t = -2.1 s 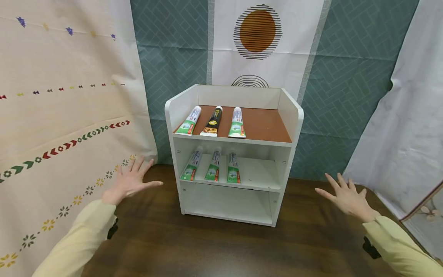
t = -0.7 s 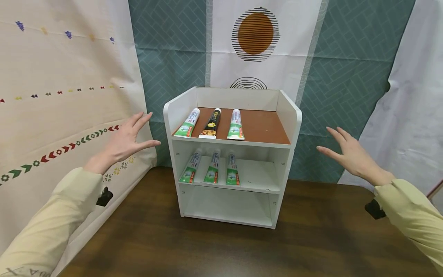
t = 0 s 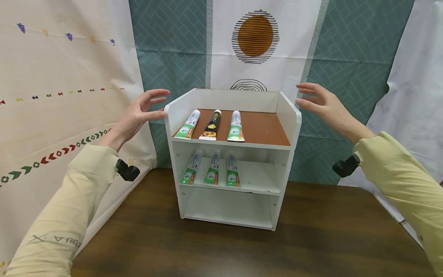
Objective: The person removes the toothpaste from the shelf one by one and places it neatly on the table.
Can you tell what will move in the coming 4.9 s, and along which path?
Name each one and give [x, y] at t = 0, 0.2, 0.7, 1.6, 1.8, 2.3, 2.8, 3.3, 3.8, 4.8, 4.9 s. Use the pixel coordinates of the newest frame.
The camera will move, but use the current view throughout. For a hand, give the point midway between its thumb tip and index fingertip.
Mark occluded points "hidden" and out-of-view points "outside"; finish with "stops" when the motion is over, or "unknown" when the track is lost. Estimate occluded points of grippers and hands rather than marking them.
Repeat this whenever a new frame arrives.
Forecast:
green and white toothpaste tube: [236, 127] [236, 127] [236, 127] [235, 127] [234, 127] [234, 123] [249, 106] [279, 93] [315, 96] [323, 154] [321, 159]
left hand: [164, 103] [170, 105] [172, 110] stops
right hand: [298, 93] [278, 93] [248, 105] [230, 127] [229, 126] [231, 120] [246, 104] [277, 89] [318, 93] [322, 153] [321, 159]

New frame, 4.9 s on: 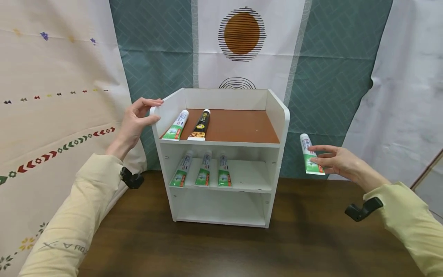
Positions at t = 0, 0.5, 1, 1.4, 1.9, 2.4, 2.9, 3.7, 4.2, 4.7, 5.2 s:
green and white toothpaste tube: [310, 155] [305, 179] [302, 202] [302, 210] [302, 215] stops
right hand: [310, 155] [303, 179] [299, 202] [299, 211] [299, 216] [300, 218] [303, 219] [307, 169] [303, 132] [297, 97] [274, 84]

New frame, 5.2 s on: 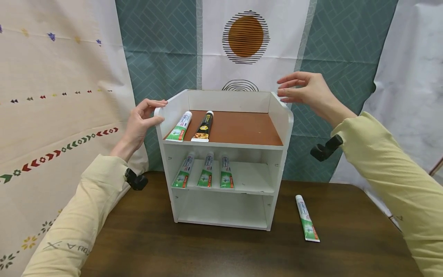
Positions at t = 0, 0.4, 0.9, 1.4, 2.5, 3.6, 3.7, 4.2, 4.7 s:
black and gold toothpaste tube: [205, 127] [205, 127] [205, 127] [205, 127] [204, 127] [252, 102] [259, 100] [285, 100] [307, 118]
right hand: [278, 86] [251, 93] [224, 107] [204, 124] [199, 127] [251, 101] [256, 99] [286, 98] [309, 118]

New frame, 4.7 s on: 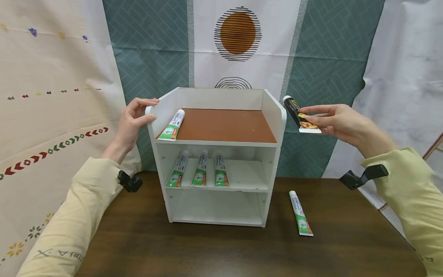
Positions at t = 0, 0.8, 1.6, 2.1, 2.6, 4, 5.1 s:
black and gold toothpaste tube: [300, 115] [307, 174] [314, 208] [313, 213] stops
right hand: [302, 115] [306, 179] [313, 212] [312, 217] [312, 219] [300, 115] [224, 96]

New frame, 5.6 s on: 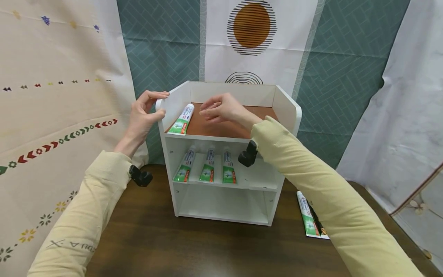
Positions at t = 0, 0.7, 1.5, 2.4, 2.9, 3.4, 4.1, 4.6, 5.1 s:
green and white toothpaste tube: [183, 119] [181, 121] [183, 119] [220, 105] [254, 95] [283, 92] [312, 106] [320, 139] [320, 171]
right hand: [199, 111] [179, 119] [177, 118] [218, 103] [252, 93] [283, 91] [316, 106] [324, 140] [320, 174]

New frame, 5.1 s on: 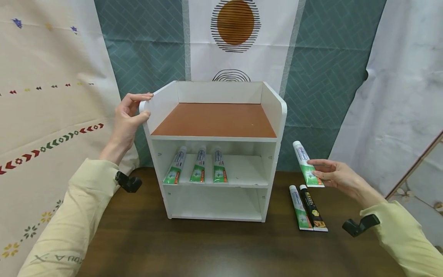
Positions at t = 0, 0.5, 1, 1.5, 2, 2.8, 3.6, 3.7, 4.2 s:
green and white toothpaste tube: [307, 165] [312, 187] [323, 201] [327, 206] [326, 207] [325, 208] [327, 215] stops
right hand: [308, 169] [312, 191] [323, 205] [328, 211] [327, 212] [327, 213] [302, 191] [297, 190] [275, 190]

